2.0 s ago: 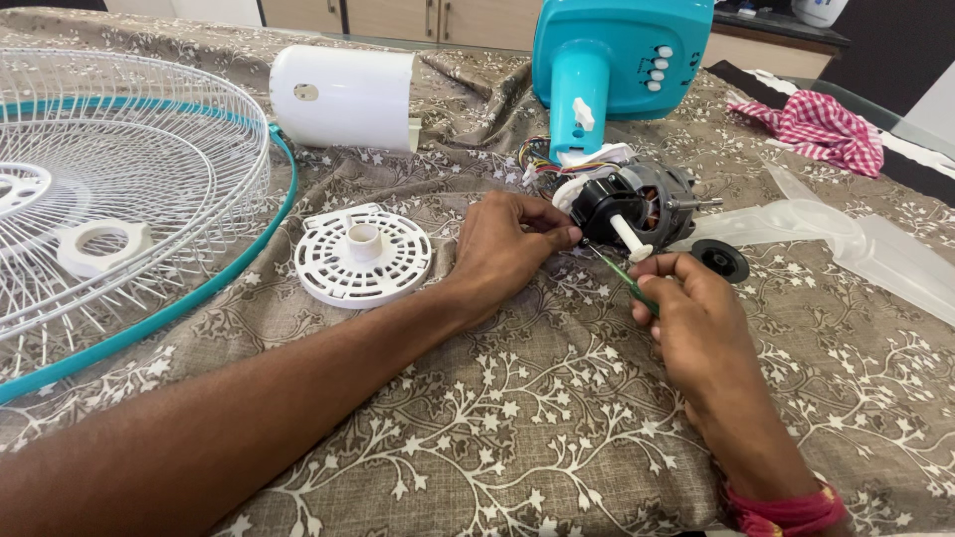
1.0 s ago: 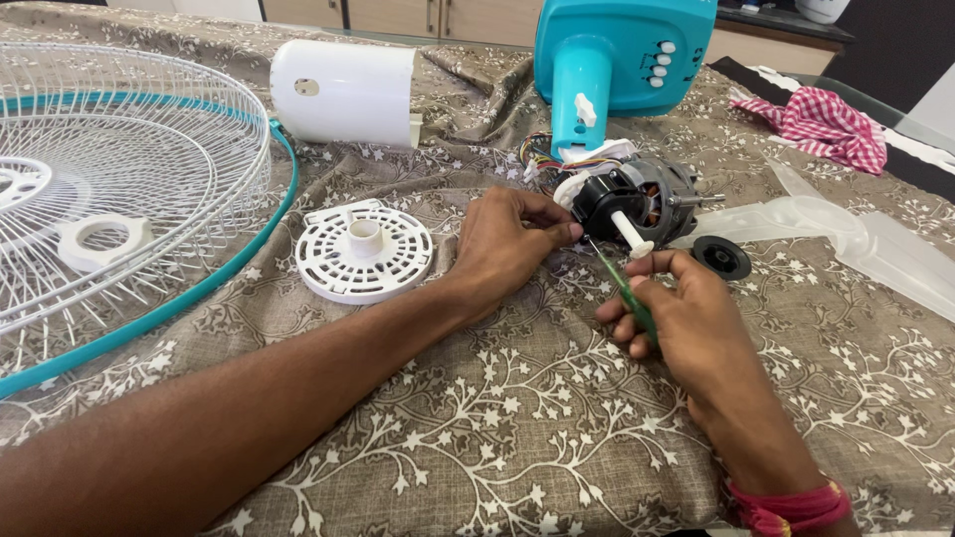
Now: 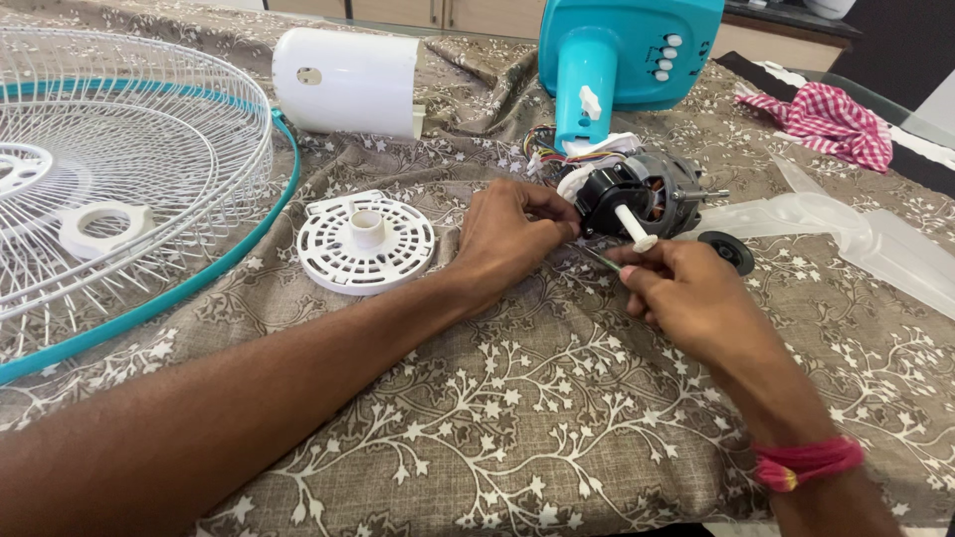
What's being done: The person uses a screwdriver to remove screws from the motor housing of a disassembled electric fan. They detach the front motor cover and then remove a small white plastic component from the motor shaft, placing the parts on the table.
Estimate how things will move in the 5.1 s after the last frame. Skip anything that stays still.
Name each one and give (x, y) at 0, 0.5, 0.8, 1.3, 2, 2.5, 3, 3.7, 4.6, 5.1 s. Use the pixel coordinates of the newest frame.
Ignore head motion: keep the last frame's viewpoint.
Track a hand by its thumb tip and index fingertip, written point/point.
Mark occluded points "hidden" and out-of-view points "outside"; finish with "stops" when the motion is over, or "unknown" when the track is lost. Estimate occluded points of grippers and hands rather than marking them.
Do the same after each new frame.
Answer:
green-handled screwdriver: (615, 267) (605, 301) stops
left hand: (567, 232)/(575, 221) (542, 229)/(571, 218) (548, 224)/(569, 219) (555, 225)/(571, 219) (554, 226)/(569, 216) (556, 227)/(570, 217) (556, 229)/(570, 219) (557, 230)/(572, 217) (537, 213)/(553, 203) (608, 208)/(605, 210)
right hand: (626, 275)/(612, 268) (596, 248)/(607, 255) (592, 234)/(598, 253) (588, 232)/(599, 246) (589, 239)/(602, 243) (588, 229)/(613, 239) (586, 243)/(601, 241) (585, 240)/(601, 236) (607, 274)/(621, 273) (625, 235)/(627, 241)

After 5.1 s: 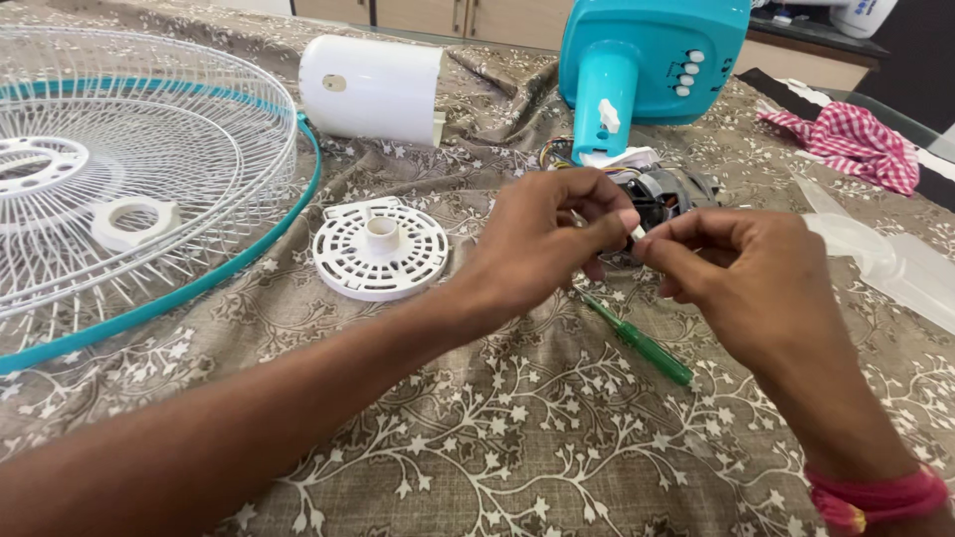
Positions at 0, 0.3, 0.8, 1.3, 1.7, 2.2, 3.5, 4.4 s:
round white slotted motor cover: (380, 249) (380, 249) (380, 249) (380, 249) (367, 246) (448, 164) (374, 157) (385, 145)
white cylindrical motor housing: (372, 91) (372, 91) (372, 91) (372, 91) (372, 91) (372, 91) (367, 77) (365, 72)
left hand: (632, 221)/(628, 222) (573, 252)/(572, 243) (426, 189)/(427, 188) (365, 161)/(375, 160) (353, 143)/(348, 146) (344, 164)/(351, 169) (344, 223)/(351, 229) (347, 191)/(369, 195)
right hand: (647, 248)/(648, 254) (582, 257)/(569, 264) (539, 286)/(545, 287) (416, 284)/(437, 182) (370, 236)/(406, 194) (461, 154)/(463, 139) (394, 183)/(372, 149) (445, 151)/(417, 112)

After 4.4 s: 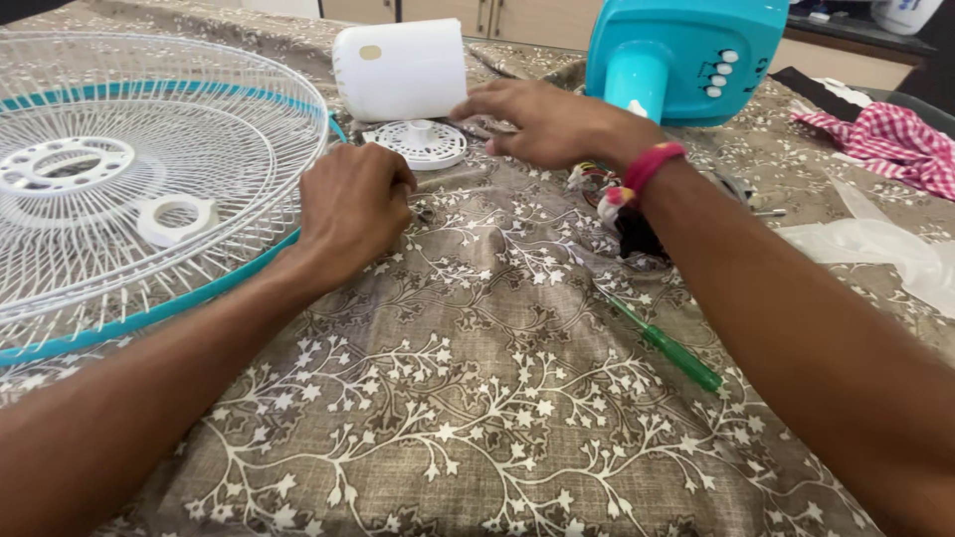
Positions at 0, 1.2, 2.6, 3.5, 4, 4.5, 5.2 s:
white plastic shaft with black cover plate: hidden (662, 227) (656, 210) (543, 198) (559, 191) (546, 188) (580, 165)
small white plastic gear: hidden hidden (632, 196) (570, 191) (537, 188) (526, 190) (523, 158)
left hand: (383, 189)/(404, 193) (603, 241)/(629, 163) (599, 174)/(598, 166) (539, 167)/(522, 205) (543, 182)/(515, 202) (519, 160)/(500, 207) (529, 170)/(518, 162)
right hand: (480, 149)/(452, 111) (676, 241)/(688, 255) (695, 225)/(687, 261) (571, 198)/(553, 198) (589, 176)/(583, 188) (590, 200)/(588, 193) (627, 173)/(623, 165)

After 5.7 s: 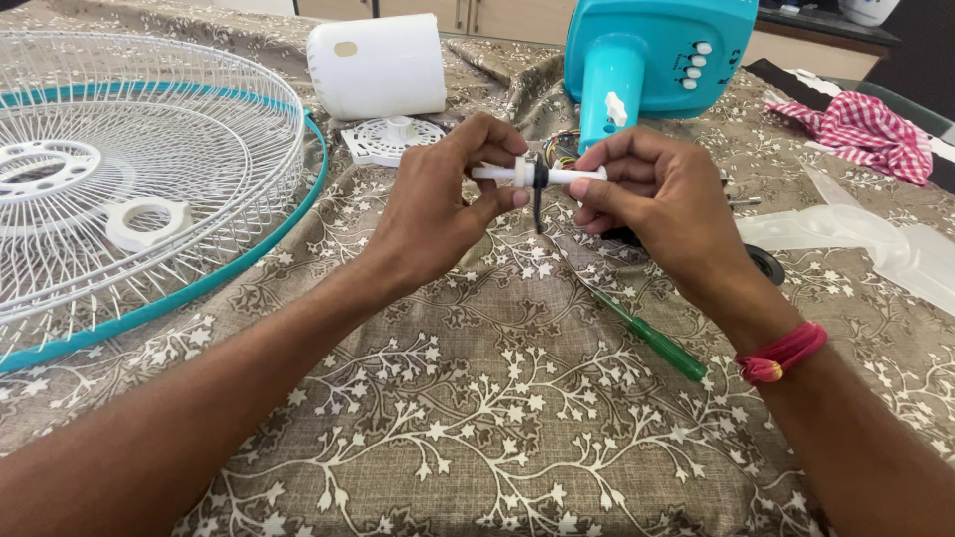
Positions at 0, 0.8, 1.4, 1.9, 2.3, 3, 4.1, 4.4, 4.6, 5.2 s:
white plastic shaft with black cover plate: (540, 176) (547, 175) (613, 131) (623, 120) (728, 91) (700, 91) (536, 230) stops
small white plastic gear: (521, 173) (521, 172) (473, 143) (468, 170) (469, 214) (473, 231) hidden hidden hidden hidden
left hand: (523, 194)/(516, 154) (525, 182)/(518, 166) (474, 164)/(474, 129) (475, 188)/(472, 158) (474, 225)/(467, 210) (485, 244)/(476, 201) (523, 205)/(484, 235) (530, 197)/(483, 237) (527, 193)/(490, 233) (517, 203)/(497, 224)
right hand: (579, 180)/(579, 169) (588, 177)/(578, 180) (651, 137)/(628, 135) (668, 132)/(646, 136) (760, 114)/(738, 120) (743, 111)/(718, 118) (560, 242)/(540, 250) (556, 230)/(542, 220) (555, 230)/(553, 217) (560, 236)/(542, 285)

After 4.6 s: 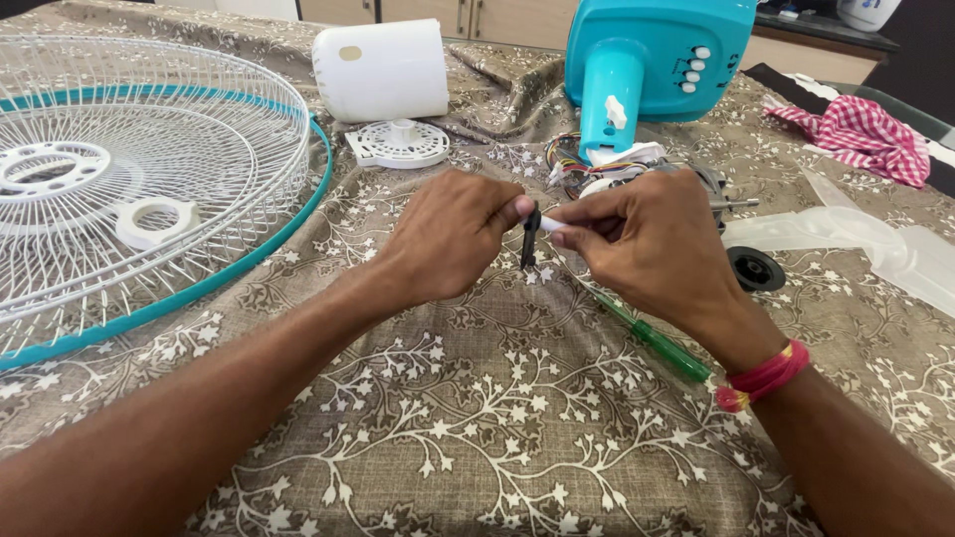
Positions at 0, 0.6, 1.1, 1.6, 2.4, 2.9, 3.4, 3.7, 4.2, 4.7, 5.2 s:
white plastic shaft with black cover plate: (534, 224) (539, 227) (535, 205) (546, 210) (541, 240) (539, 229) (545, 223) (553, 214) (546, 198) (544, 203) (534, 224)
left hand: (532, 195)/(496, 235) (523, 205)/(503, 226) (518, 179)/(491, 229) (522, 208)/(526, 205) (520, 211)/(500, 247) (536, 204)/(519, 238) (533, 214)/(513, 231) (534, 206)/(526, 205) (522, 186)/(522, 191) (569, 226)/(565, 183) (545, 243)/(524, 224)
right hand: (560, 232)/(558, 219) (565, 238)/(547, 286) (572, 218)/(571, 215) (572, 218)/(559, 262) (556, 247)/(547, 272) (567, 238)/(547, 238) (561, 231)/(572, 245) (566, 217)/(579, 241) (585, 187)/(579, 215) (589, 174)/(584, 222) (560, 218)/(581, 265)

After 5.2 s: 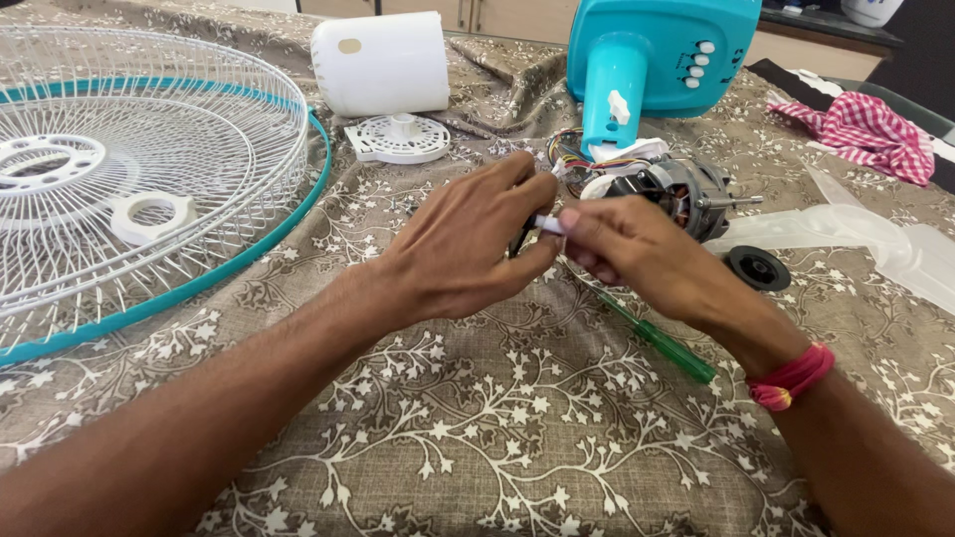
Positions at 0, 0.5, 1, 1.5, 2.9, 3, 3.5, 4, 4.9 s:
white plastic shaft with black cover plate: (539, 222) (548, 235) (561, 195) (572, 199) (556, 223) (560, 218) (541, 200) (542, 210) (560, 257)
left hand: (550, 242)/(528, 223) (543, 228)/(515, 240) (512, 144)/(523, 147) (561, 188)/(557, 165) (541, 196)/(522, 231) (539, 189)/(520, 237) (528, 171)/(505, 223) (528, 179)/(503, 235) (540, 230)/(527, 254)
right hand: (565, 217)/(586, 264) (566, 241)/(577, 264) (596, 211)/(583, 255) (603, 206)/(618, 244) (584, 230)/(597, 247) (593, 225)/(593, 222) (564, 240)/(569, 223) (579, 212)/(568, 200) (581, 264)/(577, 298)

